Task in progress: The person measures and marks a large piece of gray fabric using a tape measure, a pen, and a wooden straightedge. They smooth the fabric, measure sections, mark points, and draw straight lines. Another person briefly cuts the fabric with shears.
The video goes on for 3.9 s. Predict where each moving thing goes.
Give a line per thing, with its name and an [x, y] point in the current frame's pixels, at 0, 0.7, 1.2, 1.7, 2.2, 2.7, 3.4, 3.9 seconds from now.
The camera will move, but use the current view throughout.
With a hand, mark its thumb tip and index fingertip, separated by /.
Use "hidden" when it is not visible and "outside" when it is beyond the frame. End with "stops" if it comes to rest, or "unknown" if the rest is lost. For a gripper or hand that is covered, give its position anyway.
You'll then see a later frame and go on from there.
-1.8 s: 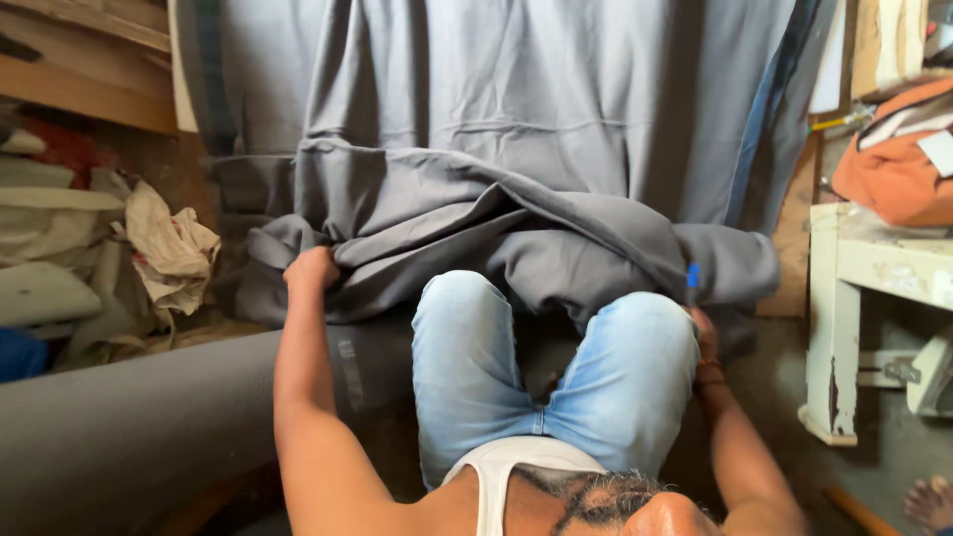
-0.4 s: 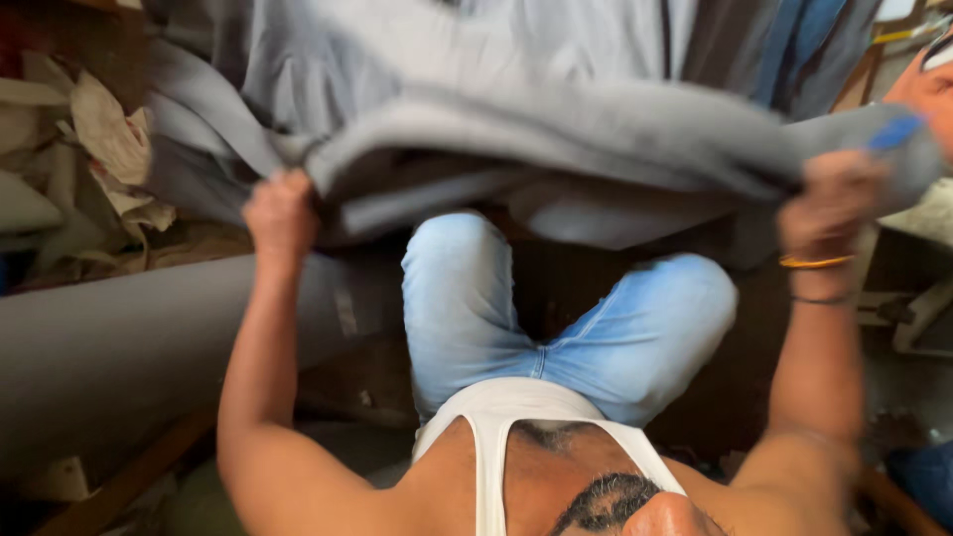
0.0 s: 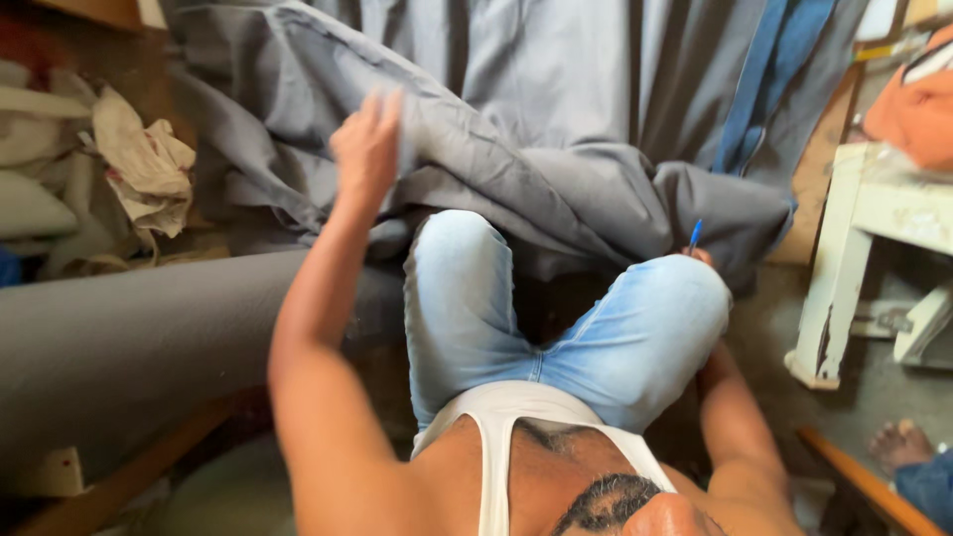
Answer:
large gray fabric: [499, 127] [482, 153] [515, 125] [496, 84] [516, 95] [504, 88] [494, 89] [501, 100]
blue ballpoint pen: [692, 244] [741, 207] [783, 174] [772, 149] [848, 139] [941, 126] [915, 26] [675, 150]
left hand: [387, 134]/[398, 108] [425, 224]/[419, 223] [376, 207]/[380, 197] [375, 260]/[376, 253] [377, 259]/[378, 252] [380, 258]/[383, 252] [384, 260]/[384, 251] [456, 224]/[457, 209]
right hand: [673, 272]/[666, 265] [650, 312]/[650, 308] [727, 184]/[737, 180] [724, 133]/[751, 134] [898, 139]/[896, 153] [878, 102]/[884, 118] [848, 39]/[860, 37] [659, 175]/[651, 157]

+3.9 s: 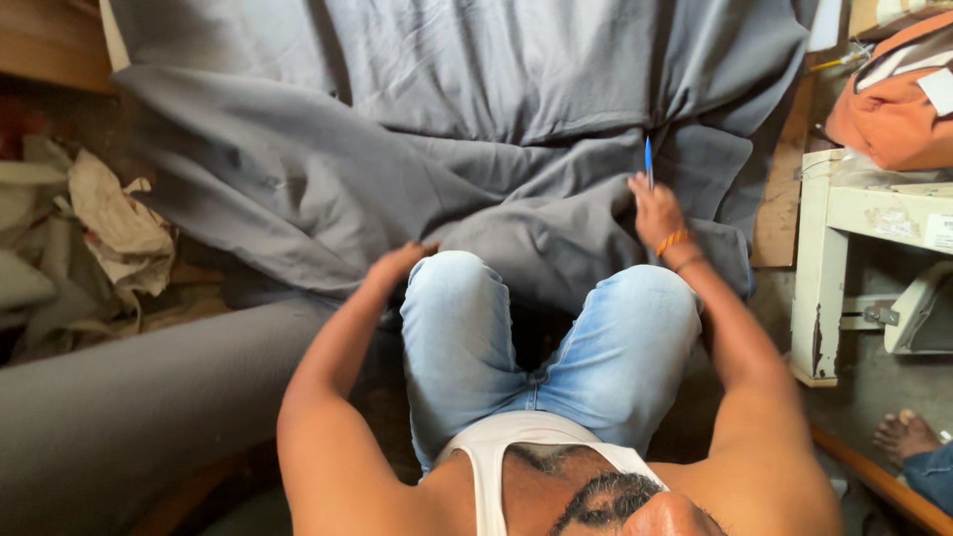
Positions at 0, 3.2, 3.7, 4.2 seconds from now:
large gray fabric: [476, 134] [477, 157] [404, 53] [428, 113]
blue ballpoint pen: [649, 170] [748, 53] [737, 27] hidden
right hand: [637, 194]/[627, 178] [738, 39]/[742, 51] [724, 34]/outside unknown

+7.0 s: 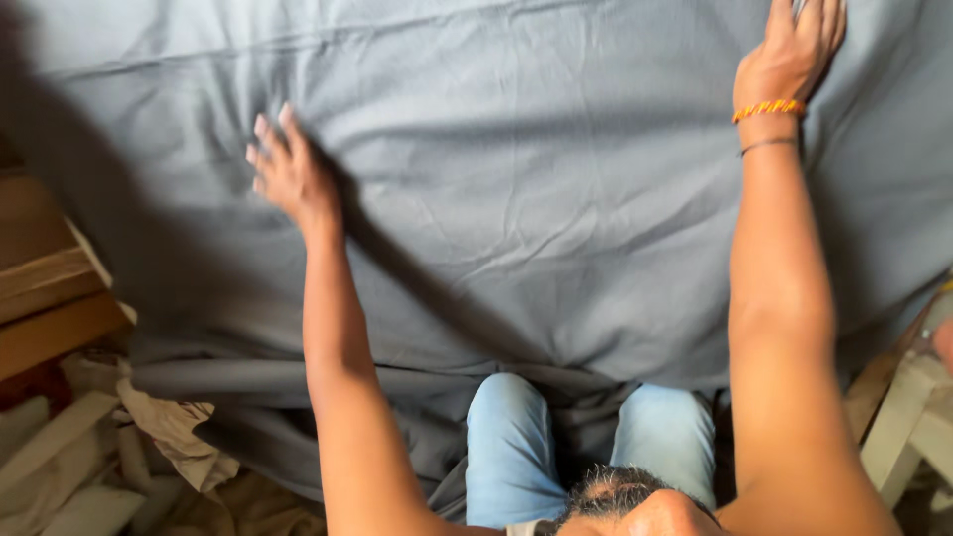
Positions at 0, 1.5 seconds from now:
large gray fabric: [506, 208] [540, 11]
left hand: [301, 152]/[282, 109] outside
right hand: [780, 28]/outside [686, 60]/[697, 24]

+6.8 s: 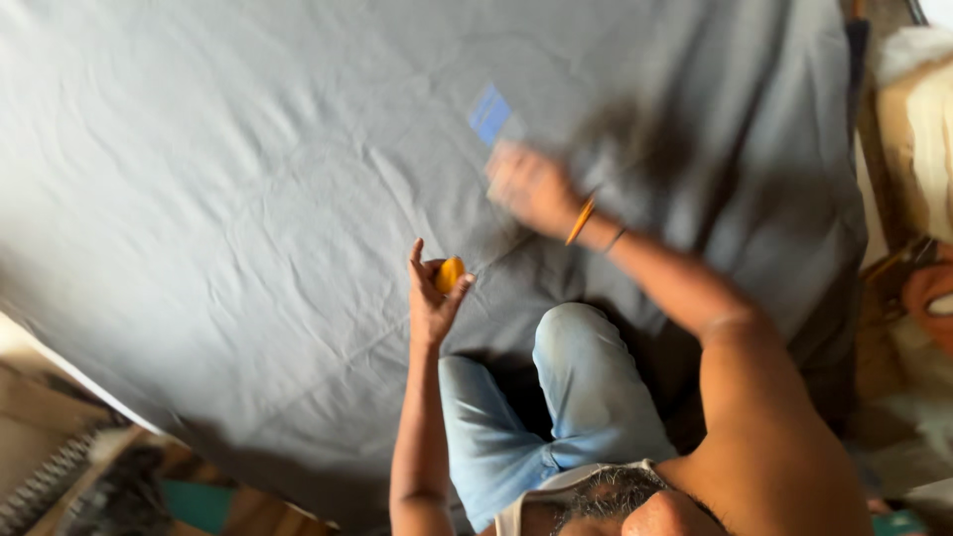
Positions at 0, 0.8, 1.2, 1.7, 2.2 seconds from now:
blue ballpoint pen: [497, 131] [532, 57] [550, 18] [555, 25] [561, 33]
yellow tape measure: [448, 274] [330, 244] [329, 193] [330, 195] [338, 195]
left hand: [470, 278]/[416, 242] [346, 235]/[337, 234] [348, 185]/[340, 184] [349, 182]/[341, 187] [357, 180]/[345, 180]

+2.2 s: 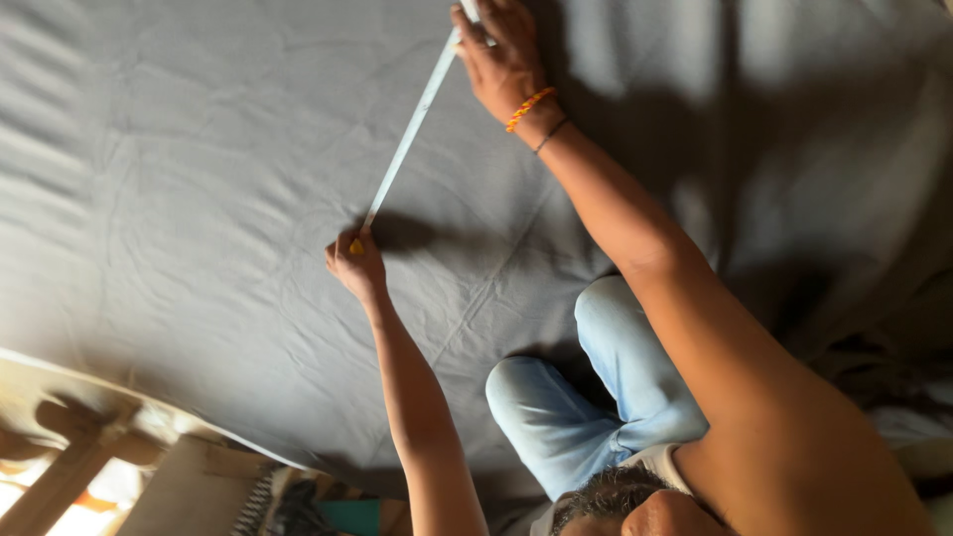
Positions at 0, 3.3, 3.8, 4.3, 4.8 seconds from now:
blue ballpoint pen: [474, 15] [411, 239] [411, 241] [422, 215] [599, 73]
right hand: [463, 44]/[459, 12] [391, 242]/[396, 242] [388, 243]/[396, 243] [408, 214]/[394, 201] [571, 52]/[565, 34]

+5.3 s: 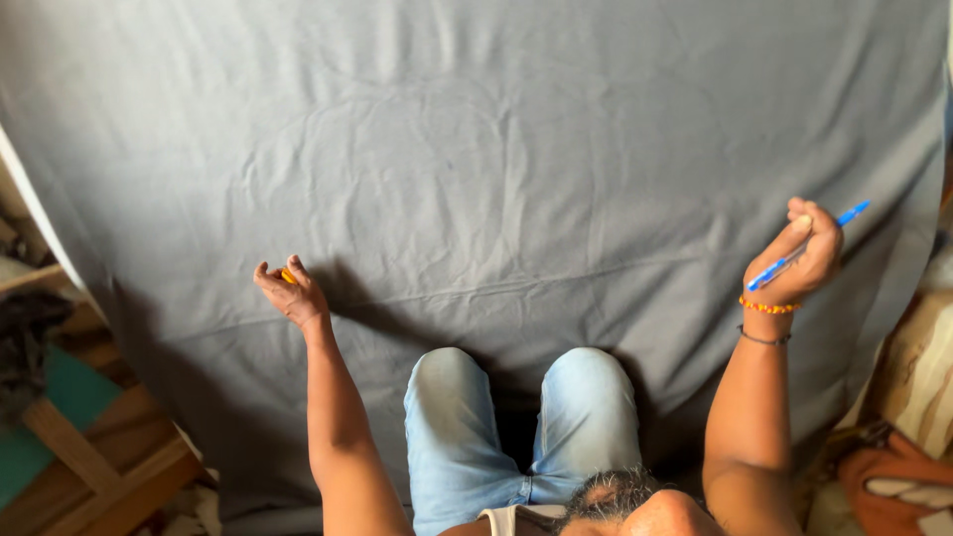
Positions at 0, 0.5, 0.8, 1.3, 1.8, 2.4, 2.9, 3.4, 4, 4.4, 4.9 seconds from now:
blue ballpoint pen: [809, 246] [890, 115] [918, 39] [547, 154] [485, 145] [488, 133] [479, 132] [502, 182] [522, 180] [531, 179] [536, 178]
long wooden straightedge: hidden [952, 1] [824, 32] [527, 71] [464, 60] [463, 53] [456, 81] [482, 146] [504, 139] [513, 140] [513, 144]
left hand: [293, 258]/[264, 264] [368, 182]/[329, 173] [375, 165]/[337, 163] [381, 168]/[348, 165] [388, 172]/[352, 166] [389, 176]/[355, 171] [376, 170]/[340, 164] [395, 173]/[362, 172] [398, 172]/[370, 174] [403, 176]/[378, 179] [400, 174]/[372, 175]
right hand: [804, 214]/[802, 205] [887, 90]/[901, 78] [895, 12]/outside [497, 162]/[553, 115] [440, 150]/[492, 113] [443, 135]/[490, 104] [436, 130]/[481, 96] [469, 193]/[501, 145] [489, 189]/[516, 150] [498, 188]/[526, 149] [497, 196]/[526, 155]

